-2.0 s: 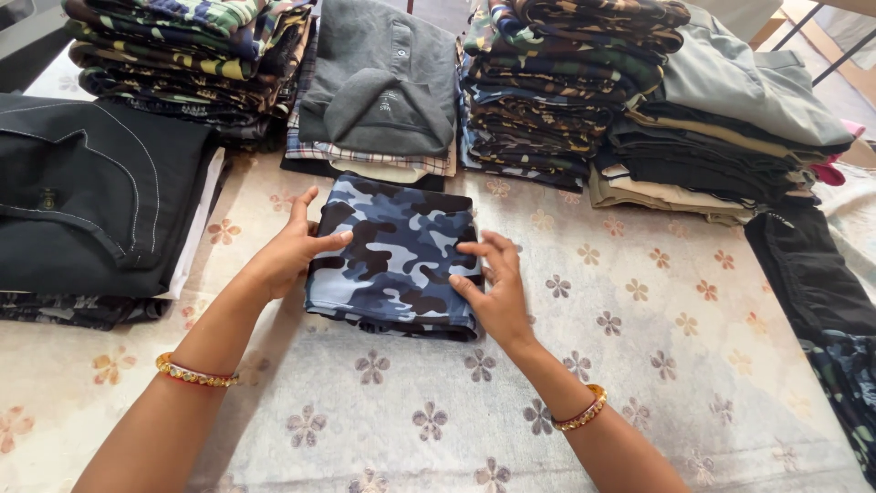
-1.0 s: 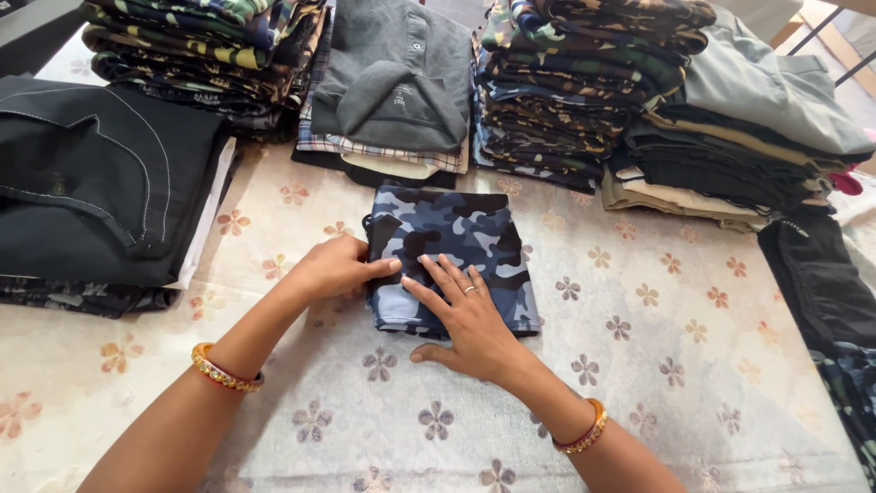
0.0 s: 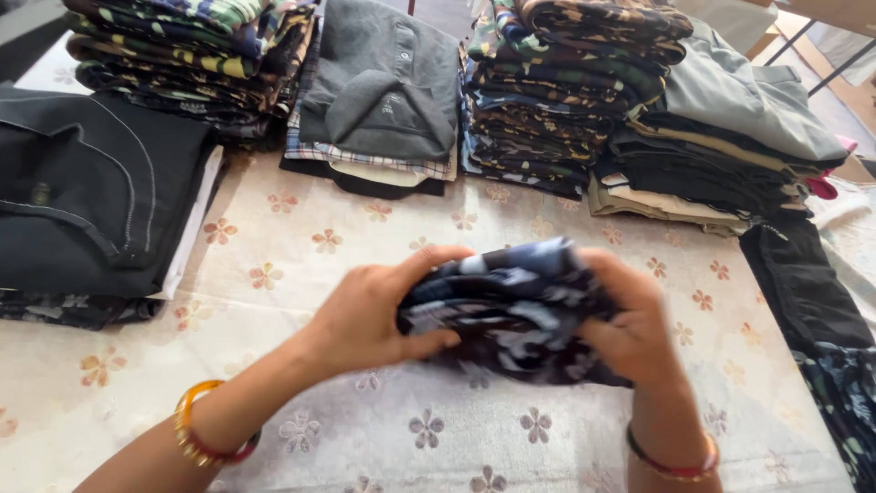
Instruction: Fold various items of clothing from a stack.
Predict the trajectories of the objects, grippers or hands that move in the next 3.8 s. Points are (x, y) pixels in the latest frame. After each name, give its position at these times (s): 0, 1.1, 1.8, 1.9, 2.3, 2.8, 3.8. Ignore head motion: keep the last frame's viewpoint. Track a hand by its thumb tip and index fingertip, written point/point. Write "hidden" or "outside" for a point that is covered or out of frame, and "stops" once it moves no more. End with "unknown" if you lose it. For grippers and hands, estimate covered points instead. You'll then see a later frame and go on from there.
blue camouflage pants: (509, 312) (483, 279) (498, 276) (498, 277) (511, 269) (523, 310) outside
left hand: (444, 334)/(456, 252) (457, 320)/(461, 279) (431, 317)/(445, 266) (429, 321)/(449, 268) (423, 294)/(461, 240) (449, 351)/(478, 330) (430, 272)/(434, 241)
right hand: (560, 309)/(554, 260) (497, 284)/(510, 239) (465, 342)/(449, 279) (440, 365)/(442, 280) (480, 330)/(472, 263) (520, 395)/(512, 339) outside

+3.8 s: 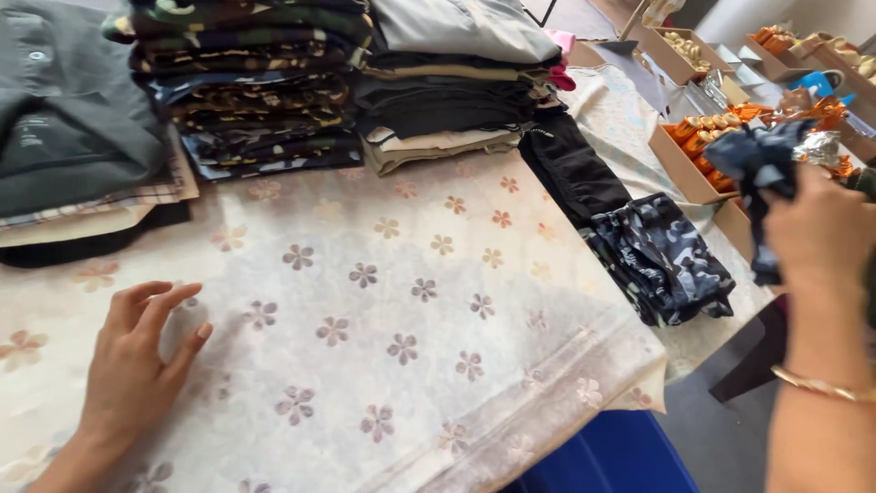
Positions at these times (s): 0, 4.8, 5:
blue camouflage pants: (760, 178) hidden (583, 280)
left hand: (207, 328)/(195, 288) (293, 343)/(300, 311) (284, 338)/(292, 289)
right hand: (765, 200)/(780, 200) (467, 36)/(445, 49) (263, 153)/(249, 158)

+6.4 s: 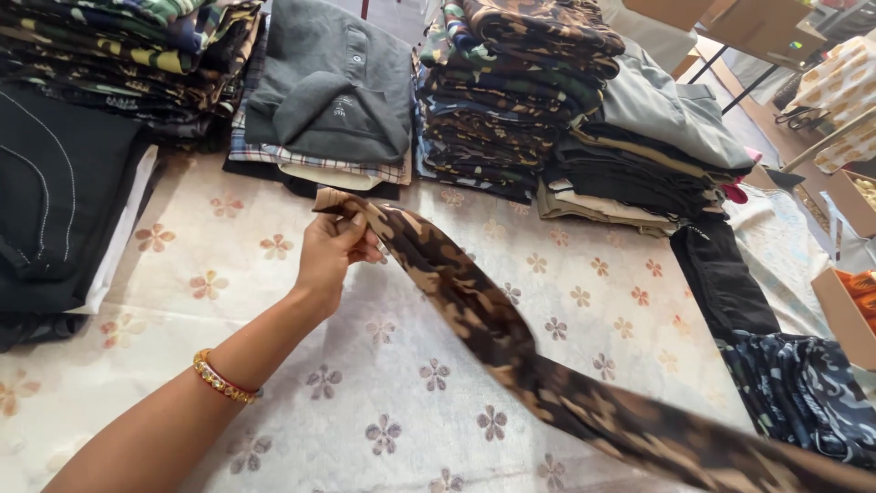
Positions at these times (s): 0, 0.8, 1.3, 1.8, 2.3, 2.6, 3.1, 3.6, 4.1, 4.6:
brown camouflage pants: (527, 370) (461, 333) (472, 351) (479, 345) (460, 347) (457, 347) (455, 346) (461, 348) (463, 342) (468, 333)
left hand: (362, 211)/(368, 220) (379, 270)/(401, 219) (401, 325)/(467, 292) (441, 376)/(460, 358) (420, 279)/(397, 281) (375, 240)/(369, 227) (415, 255)/(417, 260) (432, 348)/(440, 284) (355, 260)/(366, 249) (368, 220)/(369, 223)
right hand: (790, 356)/(779, 337) (482, 277)/(502, 220) (468, 300)/(468, 237) (474, 304)/(440, 270) (509, 307)/(537, 290) (533, 317)/(553, 302) (539, 330)/(531, 282) (561, 333)/(556, 314) (555, 319)/(567, 295) (518, 369)/(518, 340)

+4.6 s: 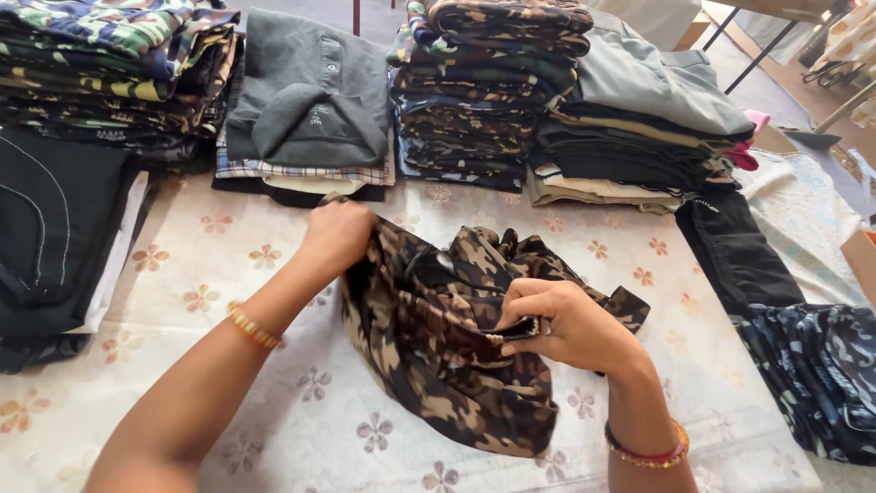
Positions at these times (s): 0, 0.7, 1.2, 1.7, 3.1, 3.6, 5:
brown camouflage pants: (463, 329) (529, 249) (483, 279) (473, 259) (501, 274) (343, 235) (267, 269)
left hand: (360, 227)/(363, 230) (491, 115)/(523, 103) (422, 218)/(404, 170) (404, 218)/(406, 143) (453, 268)/(448, 223) (59, 68)/(15, 46) unknown
right hand: (505, 360)/(504, 331) (493, 319)/(478, 295) (402, 391)/(395, 387) (451, 300)/(444, 304) (441, 270)/(457, 204) (491, 285)/(495, 262) (488, 324)/(484, 308)

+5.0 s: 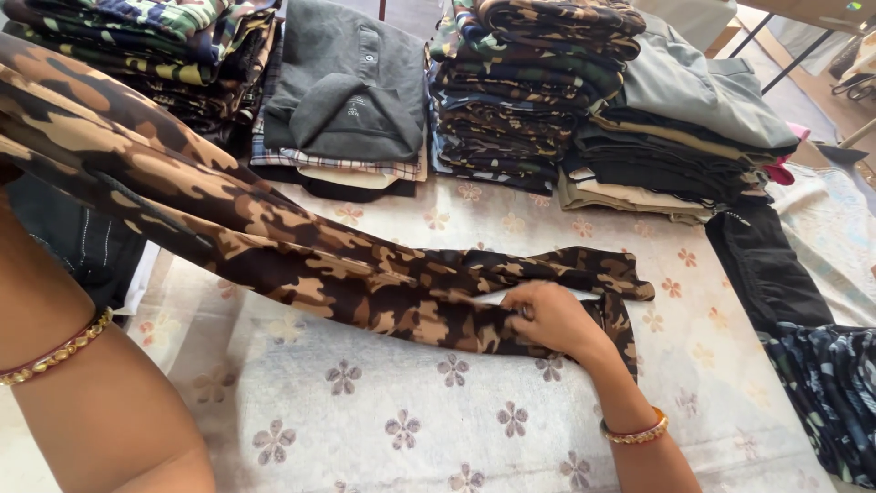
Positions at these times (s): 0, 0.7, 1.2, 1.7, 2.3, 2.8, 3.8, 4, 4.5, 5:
brown camouflage pants: (294, 253) (330, 238) (409, 217) (435, 160) (441, 235) (432, 266) (440, 280) stops
right hand: (511, 319)/(507, 303) (566, 262)/(567, 255) (759, 242)/(762, 244) (707, 253)/(717, 251) (670, 287)/(670, 270) (702, 292)/(697, 279) (698, 288)/(705, 272) (744, 289)/(753, 290) (736, 320)/(782, 321) (748, 319)/(760, 302)

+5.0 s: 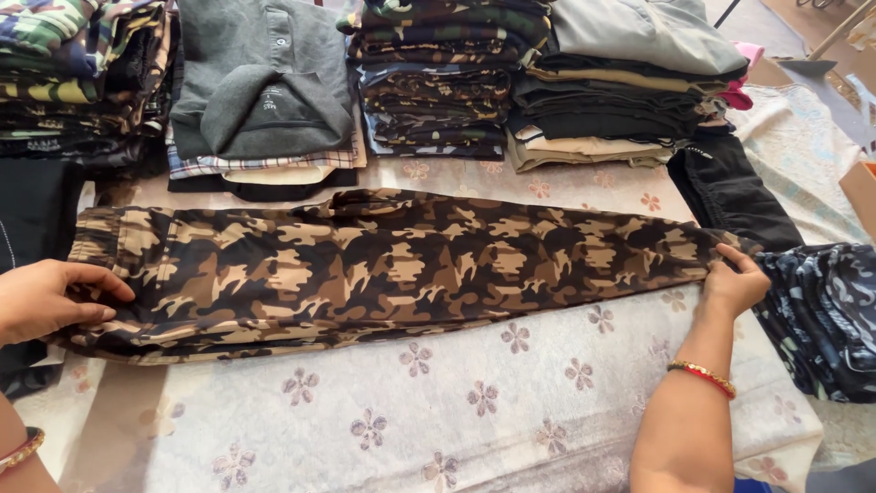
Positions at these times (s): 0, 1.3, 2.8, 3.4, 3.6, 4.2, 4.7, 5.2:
brown camouflage pants: (397, 270) (318, 267) (438, 265) (441, 263) (439, 265) (439, 265) (441, 262) (421, 263)
left hand: (117, 314)/(127, 302) (338, 286)/(352, 259) (369, 328)/(372, 297) (371, 325)/(379, 269) (369, 326)/(376, 267) (369, 325)/(375, 268) stops
right hand: (712, 264)/(722, 245) (510, 249)/(531, 205) (464, 180)/(468, 186) (486, 206)/(494, 177) (536, 233)/(543, 199) (468, 242)/(476, 237) (472, 260)/(469, 242) (442, 293)/(437, 278)

